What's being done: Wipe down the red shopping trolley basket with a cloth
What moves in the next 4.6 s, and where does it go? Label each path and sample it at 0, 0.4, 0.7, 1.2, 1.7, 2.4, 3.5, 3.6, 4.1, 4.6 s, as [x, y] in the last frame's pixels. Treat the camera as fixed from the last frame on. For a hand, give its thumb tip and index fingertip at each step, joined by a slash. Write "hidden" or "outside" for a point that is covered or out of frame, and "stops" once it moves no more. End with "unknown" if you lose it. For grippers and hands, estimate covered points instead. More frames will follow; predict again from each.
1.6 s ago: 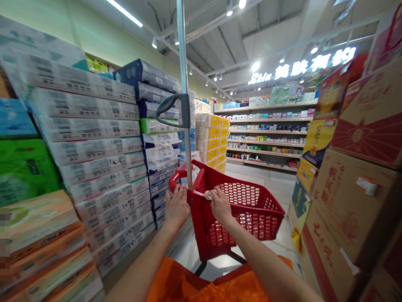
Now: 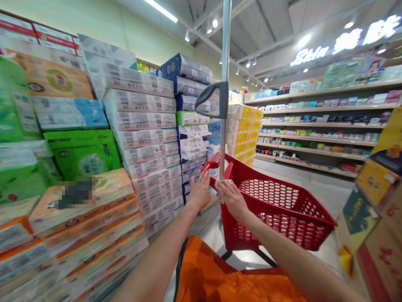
small whitish cloth: [219, 191] [218, 194] [225, 221] [239, 213] [256, 208] [287, 233] [326, 229] [325, 239] [331, 242] [287, 207]
left hand: [208, 192]/[210, 175] [208, 192]/[210, 175] [208, 194]/[212, 177] [225, 205]/[230, 188] [241, 216]/[248, 201] [269, 226]/[275, 210] [298, 237]/[306, 223] [298, 239]/[306, 223] [276, 223]/[282, 206] [246, 206]/[247, 191]
right hand: [224, 198]/[216, 190] [221, 207]/[215, 200] [224, 224]/[220, 218] [240, 217]/[232, 209] [262, 218]/[253, 207] [288, 235]/[278, 225] [331, 236]/[324, 221] [330, 244]/[322, 229] [341, 247]/[332, 232] [299, 215]/[289, 204]

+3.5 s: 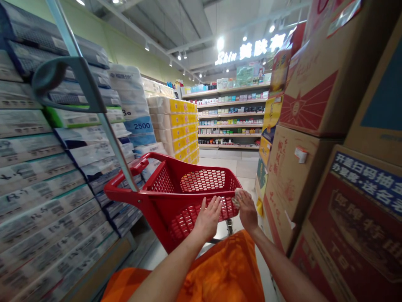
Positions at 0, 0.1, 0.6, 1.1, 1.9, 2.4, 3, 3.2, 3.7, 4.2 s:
small whitish cloth: [237, 200] [239, 208] [243, 207] [211, 194] [193, 197] [189, 198] [219, 193] [220, 192] [223, 193] [188, 199]
left hand: [217, 219]/[222, 202] [217, 220]/[222, 202] [200, 214]/[204, 195] [170, 211]/[172, 193] [164, 217]/[166, 195] [163, 219]/[165, 196] [164, 220]/[167, 197] [165, 221]/[167, 197] stops
right hand: [240, 204]/[236, 194] [241, 210]/[236, 200] [248, 208]/[243, 199] [219, 197]/[212, 190] [201, 198]/[195, 192] [195, 201]/[189, 194] [222, 193]/[218, 189] [221, 193]/[219, 189] [225, 193]/[223, 189] [193, 201]/[189, 192]

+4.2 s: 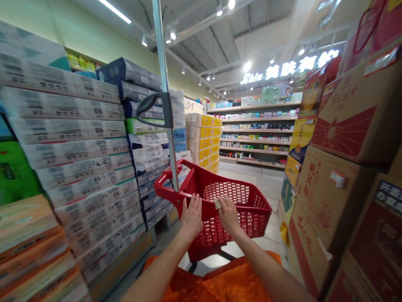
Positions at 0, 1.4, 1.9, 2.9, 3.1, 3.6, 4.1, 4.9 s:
red shopping trolley: [212, 210] [209, 198] [202, 201] [205, 202] [203, 203] stops
small whitish cloth: [217, 204] [206, 159] [222, 190] [219, 185] [213, 179] [186, 187] [177, 187] [178, 187]
left hand: [201, 219]/[202, 199] [199, 203]/[194, 195] [210, 201]/[203, 184] [207, 200]/[206, 184] [214, 187]/[214, 176] [189, 187]/[191, 182] [179, 187]/[180, 184] [182, 186]/[184, 181]
right hand: [222, 206]/[219, 197] [208, 165]/[198, 159] [227, 188]/[219, 182] [224, 186]/[221, 179] [213, 177]/[211, 166] [220, 188]/[217, 187] [224, 191]/[220, 190] [233, 191]/[229, 188]

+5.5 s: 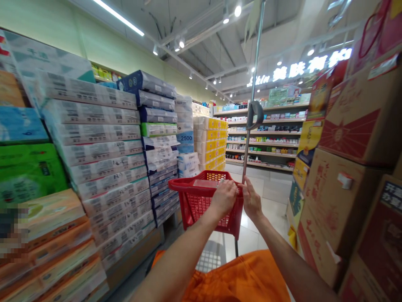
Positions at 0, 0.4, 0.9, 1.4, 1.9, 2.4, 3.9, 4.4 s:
red shopping trolley: [209, 202] [209, 203] [209, 202] [211, 200] [211, 198] [209, 195] [207, 188] [210, 184]
small whitish cloth: [235, 187] [224, 184] [232, 189] [217, 185] [210, 181] [202, 180] [197, 175] [210, 174]
left hand: [234, 191]/[236, 186] [227, 187]/[228, 183] [232, 191]/[234, 185] [217, 188]/[218, 181] [209, 186]/[212, 181] [200, 183]/[203, 179] [205, 176]/[207, 173] [210, 176]/[212, 172]
right hand: [244, 188]/[244, 176] [249, 185]/[251, 174] [248, 186]/[249, 174] [228, 186]/[224, 182] [227, 189]/[223, 186] [223, 190]/[218, 184] [223, 182]/[222, 171] [227, 178]/[225, 168]

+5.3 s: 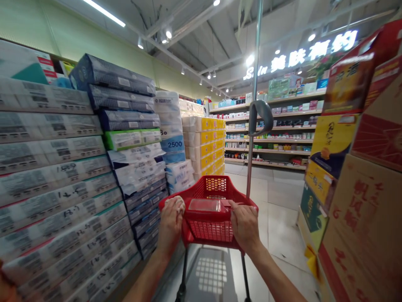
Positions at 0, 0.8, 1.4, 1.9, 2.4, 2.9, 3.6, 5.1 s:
red shopping trolley: [211, 212] [210, 204] [214, 217] [213, 215] [214, 213] [214, 218] [213, 218] [209, 228]
small whitish cloth: [179, 205] [214, 198] [188, 205] [178, 201] [198, 201] [231, 212] [210, 209] [229, 212]
left hand: [187, 210]/[189, 199] [218, 205]/[223, 198] [191, 209]/[195, 200] [186, 202]/[189, 196] [201, 204]/[204, 197] [226, 213]/[229, 204] [206, 220]/[203, 197] [200, 224]/[196, 207]
right hand: [234, 211]/[228, 201] [244, 205]/[238, 198] [233, 204]/[230, 203] [238, 205]/[232, 201] [239, 205]/[236, 208] [239, 209]/[234, 204] [210, 215]/[204, 204] [239, 216]/[230, 208]

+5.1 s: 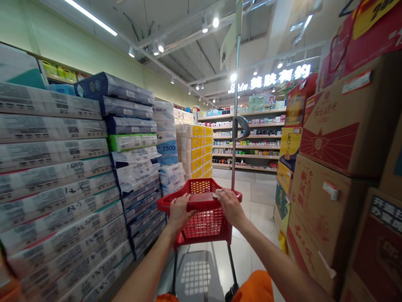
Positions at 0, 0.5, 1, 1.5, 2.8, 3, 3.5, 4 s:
small whitish cloth: [217, 195] [235, 193] [237, 192] [230, 194] [231, 193] [203, 201] [212, 196] [214, 196]
left hand: [196, 207]/[192, 196] [197, 208]/[193, 196] [198, 211]/[194, 197] [197, 210]/[194, 197] [193, 212]/[193, 199] [193, 212]/[193, 200] [189, 213]/[187, 203] [194, 212]/[191, 206]
right hand: [224, 198]/[218, 193] [234, 196]/[229, 191] [234, 194]/[230, 190] [229, 195]/[224, 190] [230, 196]/[225, 190] [214, 205]/[205, 198] [214, 200]/[208, 194] [218, 197]/[212, 194]

